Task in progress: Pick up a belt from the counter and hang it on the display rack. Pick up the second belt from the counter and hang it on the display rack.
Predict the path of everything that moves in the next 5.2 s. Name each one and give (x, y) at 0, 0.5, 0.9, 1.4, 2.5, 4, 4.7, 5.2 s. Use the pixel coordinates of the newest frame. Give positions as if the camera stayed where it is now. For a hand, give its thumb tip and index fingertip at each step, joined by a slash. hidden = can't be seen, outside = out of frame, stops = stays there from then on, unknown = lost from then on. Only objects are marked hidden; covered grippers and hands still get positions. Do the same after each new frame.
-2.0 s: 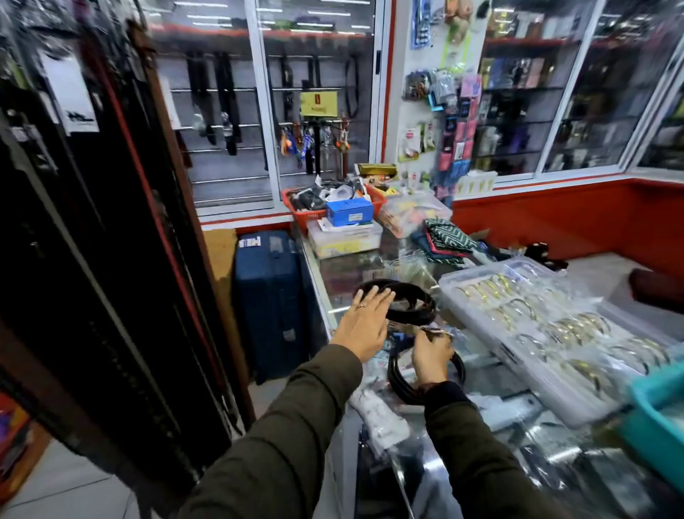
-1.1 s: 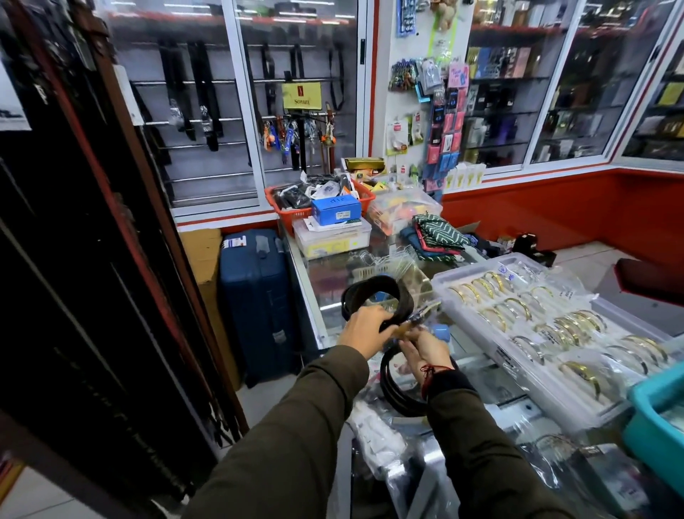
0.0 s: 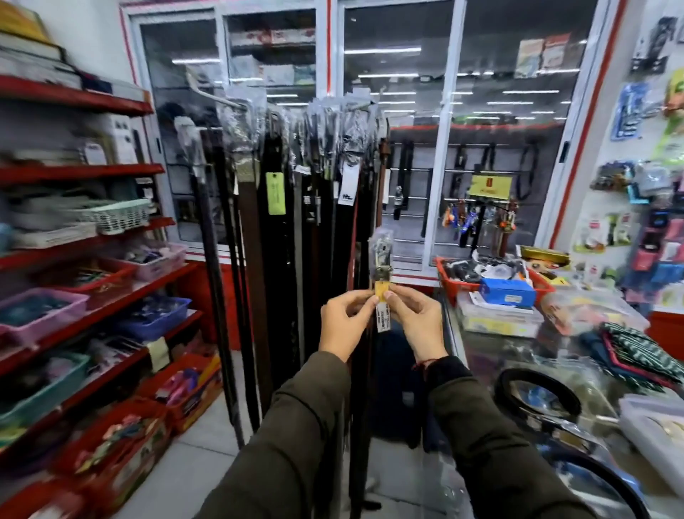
black belt with yellow tag and barcode label: (367, 369) (300, 296) (237, 268) (224, 265) (228, 285) stops
black belt with yellow and white tag: (588, 476) (588, 476) (588, 476) (588, 476) (588, 476) (552, 452) (375, 420) (279, 354)
left hand: (375, 299)/(376, 295) (285, 207)/(283, 201) (214, 161)/(212, 154) (195, 142)/(199, 141) (339, 334)/(332, 299) (558, 484)/(561, 468) (383, 353)/(382, 338) (267, 237)/(266, 226)
right hand: (386, 295)/(383, 287) (303, 207)/(302, 194) (233, 164)/(236, 144) (219, 145)/(215, 130) (366, 337)/(376, 305) (568, 488)/(569, 476) (396, 351)/(399, 330) (282, 238)/(282, 224)

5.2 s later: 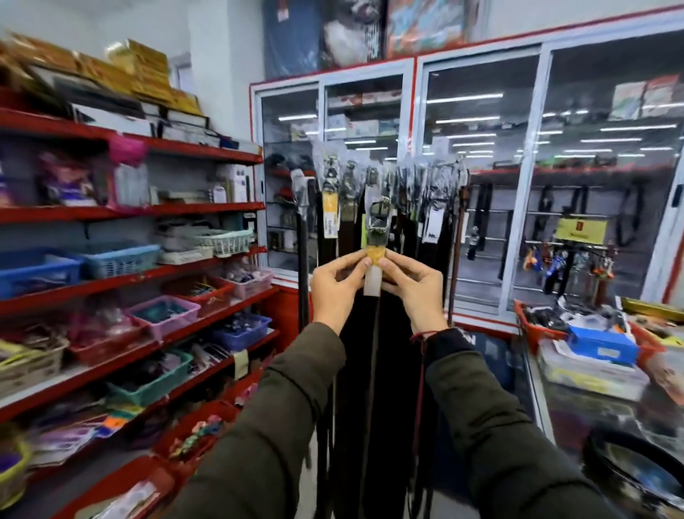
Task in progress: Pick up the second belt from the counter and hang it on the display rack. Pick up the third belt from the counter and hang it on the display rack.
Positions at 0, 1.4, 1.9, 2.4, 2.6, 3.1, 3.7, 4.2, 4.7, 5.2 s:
black belt with yellow and white tag: (369, 358) (324, 296) (336, 268) stops
black belt with plastic-wrapped silver buckle: (636, 471) (636, 471) (636, 471) (636, 471) (636, 471) (643, 465) (615, 456) (535, 420) (484, 366) (452, 298)
left hand: (368, 263)/(367, 255) (323, 204)/(320, 201) (359, 267)/(351, 238) (466, 376)/(467, 349) (520, 407)/(523, 380) (626, 477)/(640, 453) (646, 491)/(647, 487) (537, 382)/(536, 369) (481, 289)/(475, 281) (461, 203)/(454, 196)
right hand: (380, 265)/(381, 254) (333, 204)/(333, 202) (380, 274)/(385, 253) (497, 383)/(513, 364) (556, 427)/(576, 412) outside (649, 507)/(679, 497) (552, 389)/(556, 380) (498, 294)/(497, 285) (478, 208)/(477, 202)

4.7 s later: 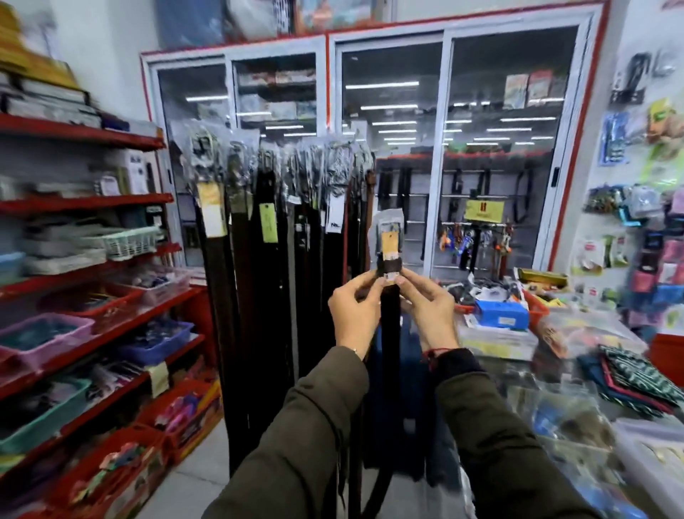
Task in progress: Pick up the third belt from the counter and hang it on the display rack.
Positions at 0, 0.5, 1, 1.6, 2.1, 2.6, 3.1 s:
black belt with plastic-wrapped silver buckle: (390, 358) (351, 292) (357, 291) (339, 265) stops
left hand: (381, 280)/(377, 272) (352, 188)/(345, 181) (346, 194)/(342, 193) (338, 206)/(340, 153) (327, 206)/(326, 164) (190, 193)/(171, 148) (221, 210)/(212, 171)
right hand: (399, 283)/(399, 273) (370, 193)/(371, 187) (366, 195)/(368, 188) (358, 193)/(364, 148) (343, 197)/(354, 159) (219, 199)/(223, 158) (229, 212)/(233, 173)

